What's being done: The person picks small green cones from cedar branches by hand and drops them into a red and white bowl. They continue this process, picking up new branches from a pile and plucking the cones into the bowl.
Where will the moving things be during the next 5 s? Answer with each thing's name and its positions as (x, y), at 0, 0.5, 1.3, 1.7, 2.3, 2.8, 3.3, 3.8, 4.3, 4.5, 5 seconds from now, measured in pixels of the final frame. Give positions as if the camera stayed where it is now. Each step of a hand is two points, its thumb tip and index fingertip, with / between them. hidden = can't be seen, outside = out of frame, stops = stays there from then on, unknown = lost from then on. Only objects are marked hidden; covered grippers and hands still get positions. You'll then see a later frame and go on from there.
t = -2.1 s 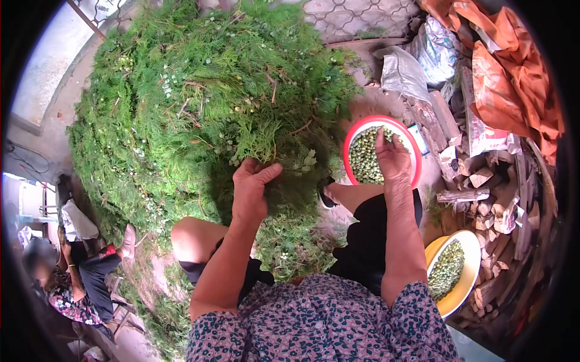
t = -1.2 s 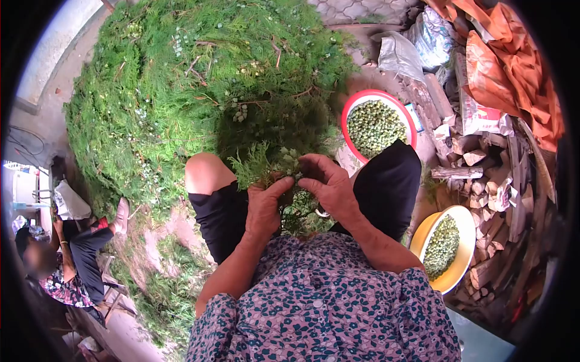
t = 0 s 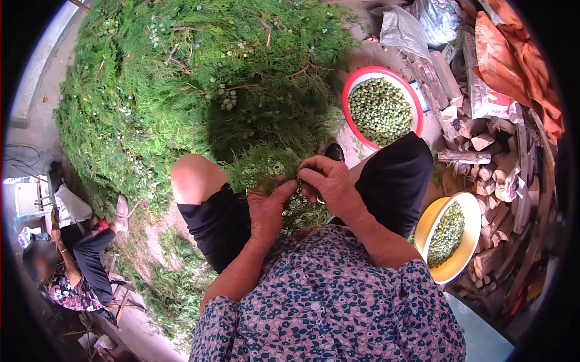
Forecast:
large cedar branch with cones: (267, 172) (271, 171) (273, 170) (276, 171) (280, 171) (281, 172) (286, 170) (280, 169) (280, 173) (279, 174) (275, 170)
left hand: (292, 184)/(289, 179) (292, 180)/(289, 175) (295, 184)/(292, 177) (291, 180)/(289, 176) (294, 183)/(292, 177) (297, 185)/(294, 177) (297, 184)/(294, 179) (289, 177)/(288, 179) (298, 184)/(292, 178) (301, 186)/(296, 179) (284, 174)/(284, 174)
right hand: (303, 175)/(300, 175) (307, 166)/(301, 164) (301, 170)/(301, 166) (309, 166)/(303, 165) (304, 175)/(307, 169) (314, 160)/(309, 156) (334, 142)/(333, 143) (417, 96)/(421, 92) (316, 164)/(312, 158) (302, 182)/(299, 170) (343, 134)/(335, 134)

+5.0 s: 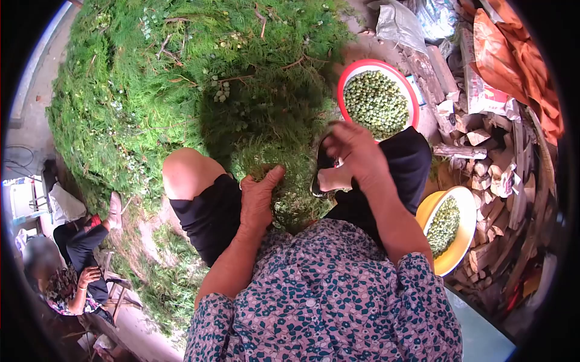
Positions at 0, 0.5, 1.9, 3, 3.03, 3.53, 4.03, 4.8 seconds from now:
large cedar branch with cones: (269, 163) (273, 166) (276, 161) (278, 164) (277, 164) (275, 161) (277, 161) (269, 142)
left hand: (279, 167)/(279, 167) (266, 159)/(272, 162) (289, 177)/(287, 169) (293, 179)/(291, 170) (292, 179)/(291, 170) (286, 172)/(284, 166) (292, 176)/(289, 169) (236, 149)/(256, 138)
right hand: (340, 126)/(332, 126) (313, 163)/(307, 151) (306, 156)/(301, 160) (301, 176)/(301, 166) (302, 174)/(304, 165) (301, 172)/(297, 164) (305, 172)/(306, 164) (309, 171)/(306, 156)

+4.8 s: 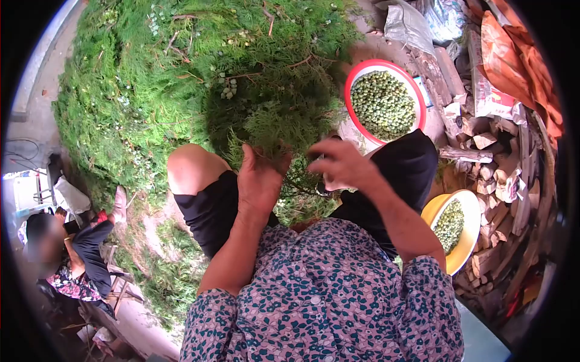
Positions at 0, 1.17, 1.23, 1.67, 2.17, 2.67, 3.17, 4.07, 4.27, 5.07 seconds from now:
large cedar branch with cones: (276, 140) (273, 137) (254, 141) (121, 337) hidden hidden hidden hidden hidden hidden
leafy cedar sprig with cones: hidden hidden hidden hidden hidden (258, 134) (267, 128) (275, 113) (267, 113) (205, 138)
left hand: (243, 146)/(263, 135) (257, 175)/(263, 174) (233, 181)/(236, 174) (127, 323)/(125, 317) (112, 255)/(113, 249) (144, 130)/(149, 125) (164, 129)/(169, 124) (177, 127)/(180, 123) (208, 135)/(211, 129) (221, 148)/(211, 136)
right hand: (316, 170)/(313, 155) (309, 127)/(304, 130) (312, 129)/(308, 130) (314, 129)/(312, 129) (302, 132)/(301, 131) (269, 140)/(271, 143) (285, 132)/(285, 135) (289, 122)/(288, 131) (283, 126)/(283, 136) (253, 137)/(247, 127)

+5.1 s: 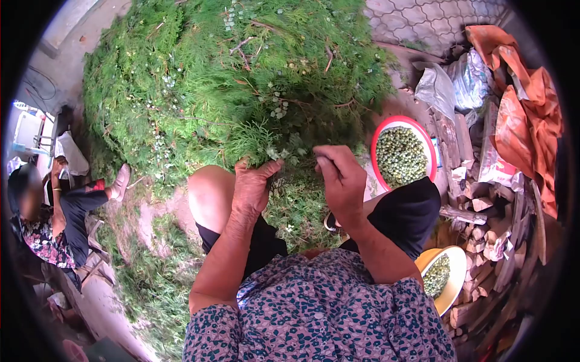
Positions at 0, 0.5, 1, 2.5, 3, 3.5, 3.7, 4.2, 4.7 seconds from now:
leafy cedar sprig with cones: (267, 148) (273, 149) (270, 149) (280, 148) (291, 143) (289, 145) (287, 145) (287, 141) (300, 141)
left hand: (280, 162)/(272, 148) (291, 166)/(286, 151) (284, 158)/(277, 145) (300, 172)/(299, 165) (296, 164)/(295, 160) (298, 163)/(297, 161) (302, 166)/(301, 164) (299, 164)/(295, 161) (299, 168)/(297, 165)
right hand: (320, 161)/(319, 151) (302, 163)/(299, 155) (312, 158)/(309, 153) (297, 166)/(300, 157) (306, 161)/(306, 157) stops

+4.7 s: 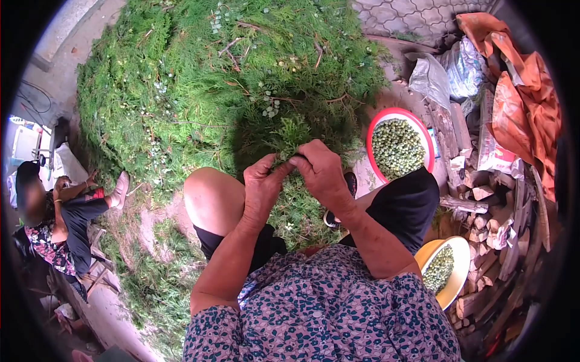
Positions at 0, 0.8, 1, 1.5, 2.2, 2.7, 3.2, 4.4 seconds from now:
left hand: (290, 165)/(289, 163) (285, 157)/(286, 153) (285, 158)/(285, 153) (289, 160)/(290, 156) (295, 165)/(293, 162) (293, 164)/(295, 169) (298, 166)/(296, 168) (284, 154)/(286, 157)
right hand: (296, 160)/(300, 151) (301, 157)/(300, 155) (293, 161)/(292, 156) (306, 153)/(302, 156) (301, 150)/(300, 142) (299, 156)/(300, 149) (318, 153)/(313, 149) (450, 136)/(444, 134)

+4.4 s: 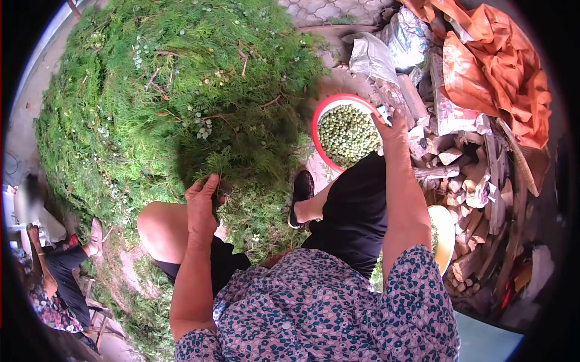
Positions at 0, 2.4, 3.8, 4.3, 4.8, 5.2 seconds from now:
small twig with cone cluster: (256, 238) (256, 238) (256, 238) (254, 210) (255, 120) (253, 106)
left hand: (215, 175)/(219, 177) (121, 291)/(119, 286) (141, 134)/(148, 128) (154, 125)/(158, 120) (195, 121)/(200, 114) (242, 112)/(247, 110)
right hand: (397, 110)/(391, 110) (359, 92)/(355, 90) (264, 244)/(264, 243) (260, 214)/(259, 213) (270, 122)/(265, 120) (278, 103)/(268, 102)

